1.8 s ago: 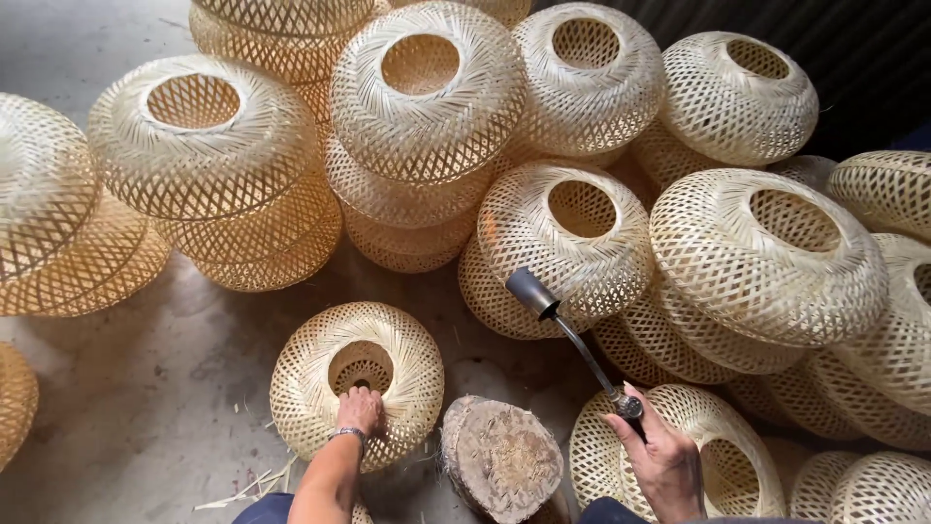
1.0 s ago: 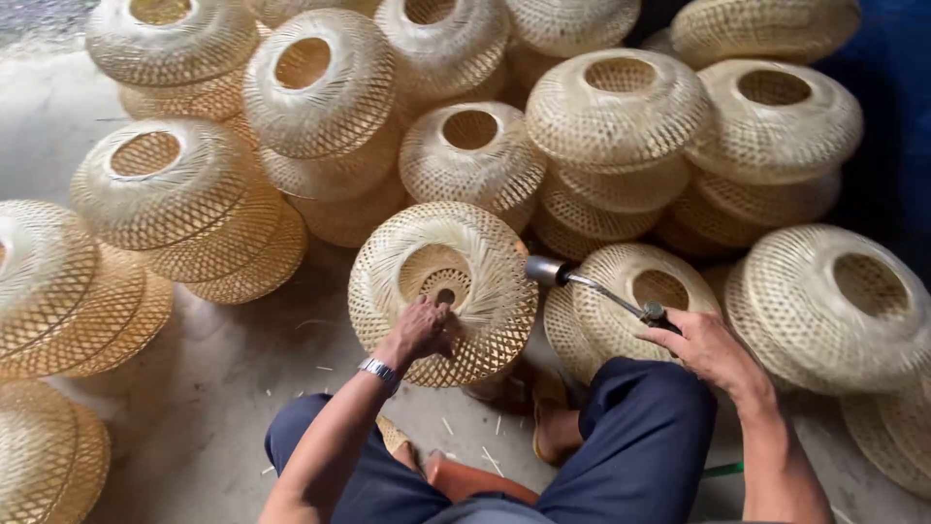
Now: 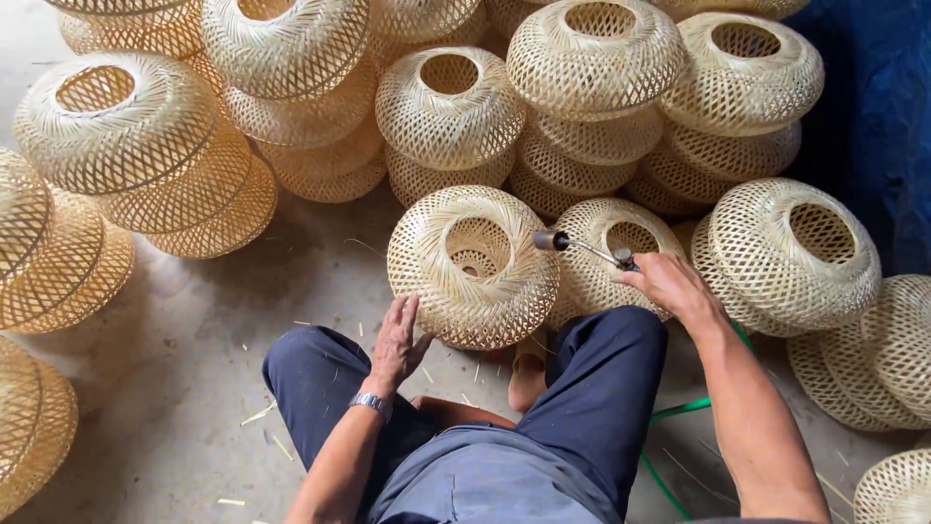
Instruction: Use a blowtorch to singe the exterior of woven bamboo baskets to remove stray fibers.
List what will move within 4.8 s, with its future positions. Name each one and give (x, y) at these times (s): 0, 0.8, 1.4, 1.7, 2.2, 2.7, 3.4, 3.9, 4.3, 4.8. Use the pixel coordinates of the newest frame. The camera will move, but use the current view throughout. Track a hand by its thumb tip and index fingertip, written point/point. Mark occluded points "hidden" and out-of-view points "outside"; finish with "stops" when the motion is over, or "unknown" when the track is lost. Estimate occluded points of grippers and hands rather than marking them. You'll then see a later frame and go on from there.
metal blowtorch with green hose: (599, 253) (575, 205) (535, 185) (542, 200) (519, 172) (449, 185) (411, 247) (447, 293) (527, 314) (598, 330)
left hand: (432, 336)/(414, 294) (432, 333)/(411, 295) (431, 328)/(408, 294) (431, 326)/(409, 294) (431, 326)/(408, 293) (427, 323)/(403, 291) (372, 307)/(349, 282) (363, 309)/(341, 284) (364, 309)/(341, 282) (425, 291)/(420, 263)
right hand: (616, 279)/(634, 274) (588, 225)/(616, 216) (550, 201)/(576, 190) (562, 216)/(587, 203) (534, 189)/(560, 169) (465, 203)/(488, 181) (446, 242)/(452, 249) (479, 289)/(484, 280) (556, 346)/(570, 323) (618, 361)/(632, 337)

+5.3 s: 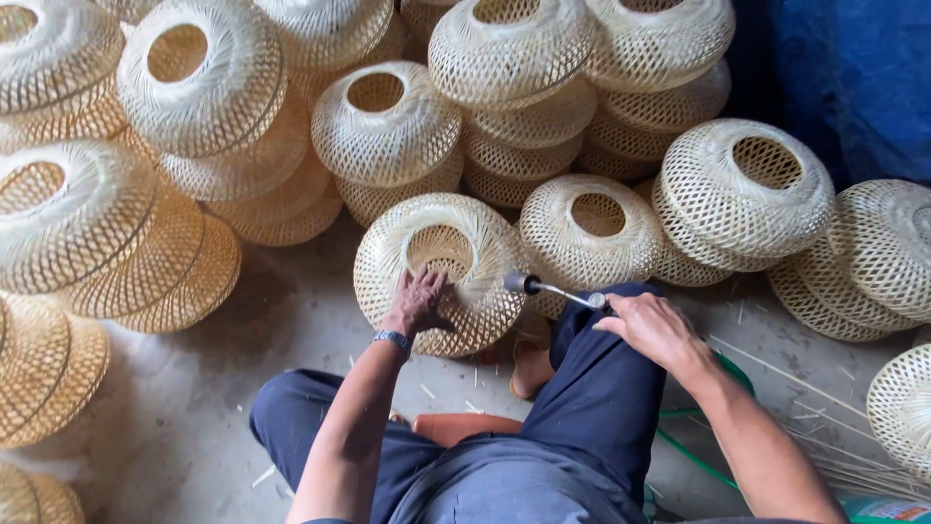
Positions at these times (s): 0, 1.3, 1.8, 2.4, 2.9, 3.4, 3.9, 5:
round woven bamboo basket: (441, 274) (409, 270) (401, 268) (428, 276) (440, 290) (443, 297) (439, 294) (444, 313)
metal blowtorch with green hose: (576, 298) (571, 247) (569, 253) (511, 251) (485, 289) (473, 290) (466, 284) (476, 289)
left hand: (452, 330)/(446, 267) (431, 353)/(406, 300) (420, 353)/(403, 304) (449, 359)/(431, 306) (488, 339)/(450, 298) (453, 351)/(436, 306) (454, 348)/(438, 288) (470, 368)/(451, 307)
right hand: (598, 322)/(614, 304) (591, 272)/(611, 265) (595, 279)/(608, 270) (538, 276)/(540, 240) (513, 313)/(517, 315) (499, 313)/(498, 289) (494, 306)/(493, 287) (493, 310)/(497, 304)

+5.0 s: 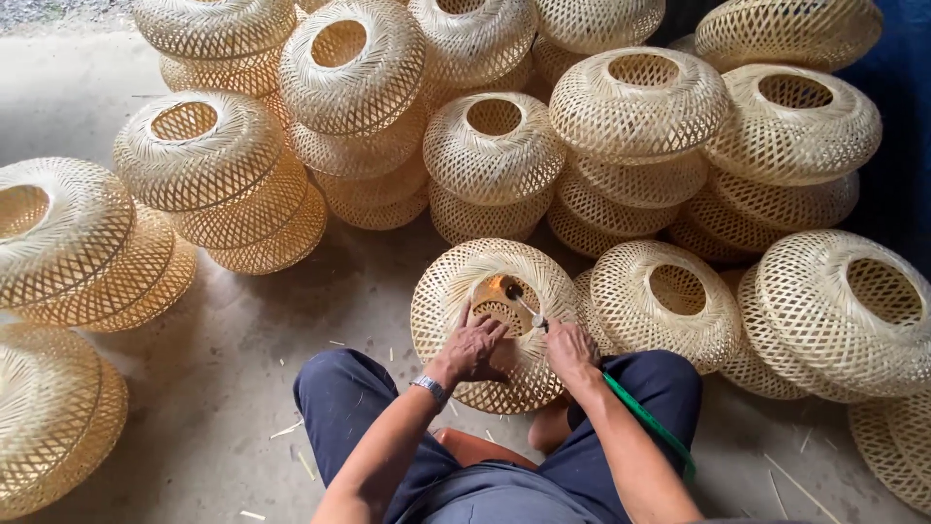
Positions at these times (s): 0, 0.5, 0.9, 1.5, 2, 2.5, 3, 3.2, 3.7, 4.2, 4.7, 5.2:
round woven bamboo basket: (496, 325) (499, 321) (495, 322) (497, 320) (500, 317) (495, 328) (500, 318) (482, 312) (467, 195) (480, 146) (481, 146) (492, 142)
metal blowtorch with green hose: (531, 311) (516, 302) (513, 310) (528, 300) (521, 318) (533, 304) (519, 308) (529, 302) (563, 219) (581, 178) (560, 181) (575, 204)
left hand: (507, 384)/(504, 320) (531, 367)/(521, 326) (505, 386)/(499, 325) (494, 374)/(492, 323) (499, 368)/(496, 315) (499, 387)/(494, 331) (491, 379)/(491, 325) (512, 374)/(503, 323) (514, 280)/(509, 260) (498, 259)/(498, 235) (495, 258)/(497, 233) (472, 272)/(498, 234)
right hand: (542, 337)/(547, 332) (536, 322)/(542, 318) (542, 322)/(540, 323) (554, 315)/(550, 315) (541, 333)/(545, 330) (550, 328)/(550, 323) (547, 325)/(548, 326) (541, 327)/(549, 324) (596, 240)/(593, 218) (620, 206)/(614, 222) (604, 203)/(603, 214) (600, 227)/(611, 217)

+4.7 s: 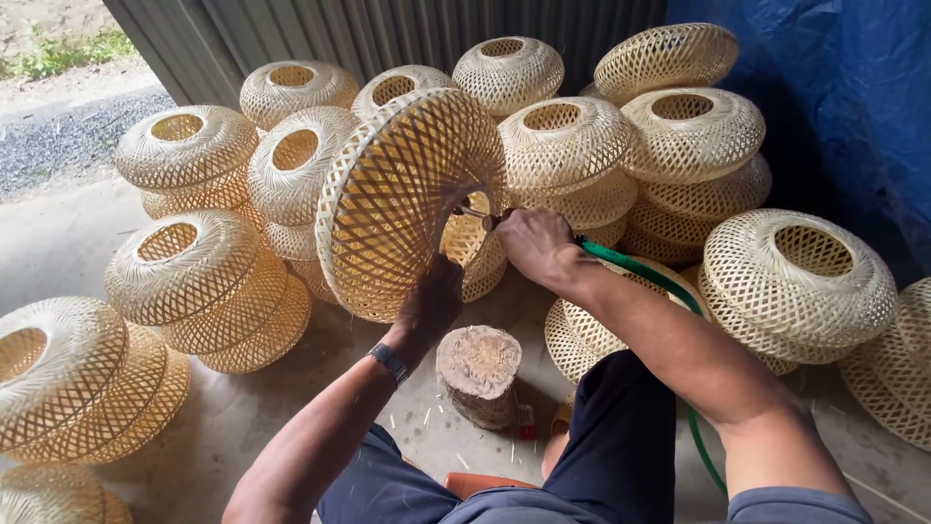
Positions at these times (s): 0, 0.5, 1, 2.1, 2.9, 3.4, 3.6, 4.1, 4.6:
round woven bamboo basket: (412, 204) (421, 198) (428, 207) (434, 220) (472, 223) (466, 252) (450, 256) (429, 278) (435, 294)
metal blowtorch with green hose: (489, 220) (500, 235) (488, 247) (490, 280) (489, 279) (503, 265) (505, 265) (501, 255) (504, 284)
left hand: (445, 296)/(442, 274) (428, 314)/(445, 275) (418, 310)/(442, 286) (430, 311)/(456, 289) (433, 321)/(461, 301) (445, 353)/(472, 316) (446, 349)/(473, 312) (461, 346)/(475, 311) (461, 373)/(474, 324)
right hand: (530, 230)/(533, 240) (525, 250)/(535, 240) (526, 257)/(536, 259) (519, 291)/(547, 289) (520, 290)/(511, 289) (525, 287)/(525, 276) (531, 289)/(544, 289) (529, 262)/(536, 262) (532, 309)/(526, 295)

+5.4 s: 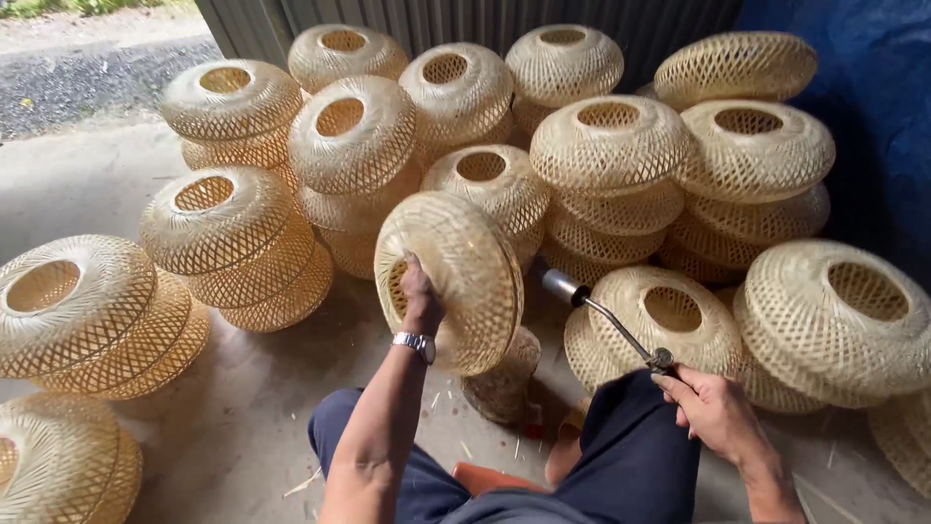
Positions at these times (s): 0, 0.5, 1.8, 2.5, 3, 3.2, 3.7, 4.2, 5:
round woven bamboo basket: (449, 282) (411, 264) (378, 248) (390, 246) (395, 225) (395, 230) (386, 232) (387, 249) (402, 292)
metal blowtorch with green hose: (628, 336) (581, 327) (550, 332) (558, 336) (573, 313) (571, 318) (568, 328) (559, 339) (573, 333)
left hand: (406, 251)/(432, 253) (379, 257)/(398, 268) (323, 247)/(359, 244) (313, 235)/(341, 259) (314, 232)/(367, 219) (334, 231)/(363, 225) (342, 243)/(362, 226) (351, 247)/(373, 236) (371, 252)/(406, 249)
right hand: (661, 383)/(660, 394) (616, 369)/(613, 363) (586, 363)/(597, 367) (592, 365)/(603, 365) (599, 355)/(604, 357) (595, 356)/(608, 360) (593, 361)/(604, 360) (594, 371)/(608, 372) (600, 368)/(613, 367)

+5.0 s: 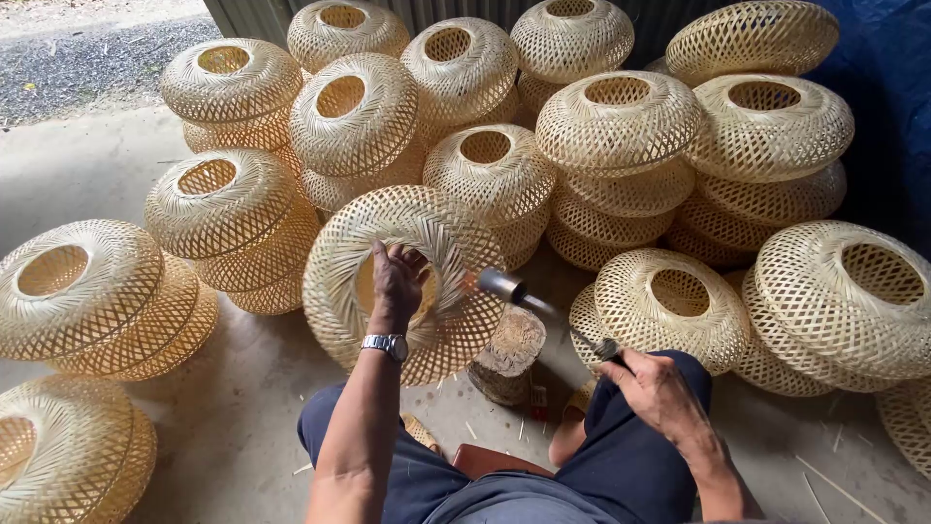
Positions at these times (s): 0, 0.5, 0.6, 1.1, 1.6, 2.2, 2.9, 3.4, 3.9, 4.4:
round woven bamboo basket: (404, 285) (427, 271) (428, 264) (427, 240) (398, 208) (381, 238) (409, 284) (402, 288) (410, 282) (405, 298)
metal blowtorch with green hose: (576, 330) (592, 333) (599, 325) (601, 331) (586, 343) (569, 320) (568, 323) (570, 332) (553, 304) (593, 334)
left hand: (373, 244)/(409, 242) (381, 244)/(412, 243) (379, 244)/(410, 240) (368, 231)/(395, 218) (340, 234)/(364, 213) (359, 253)/(377, 262) (469, 294)/(426, 255) (462, 297)/(423, 257) (474, 313)/(445, 264) (390, 283)/(392, 282)
right hand: (603, 366)/(616, 365) (625, 364)/(643, 372) (625, 364)/(643, 375) (630, 365)/(641, 378) (624, 372)/(628, 379) (596, 359)/(611, 363) (594, 355)/(612, 357) (600, 365)/(617, 365) (581, 337)/(599, 339) (618, 367)/(634, 373)

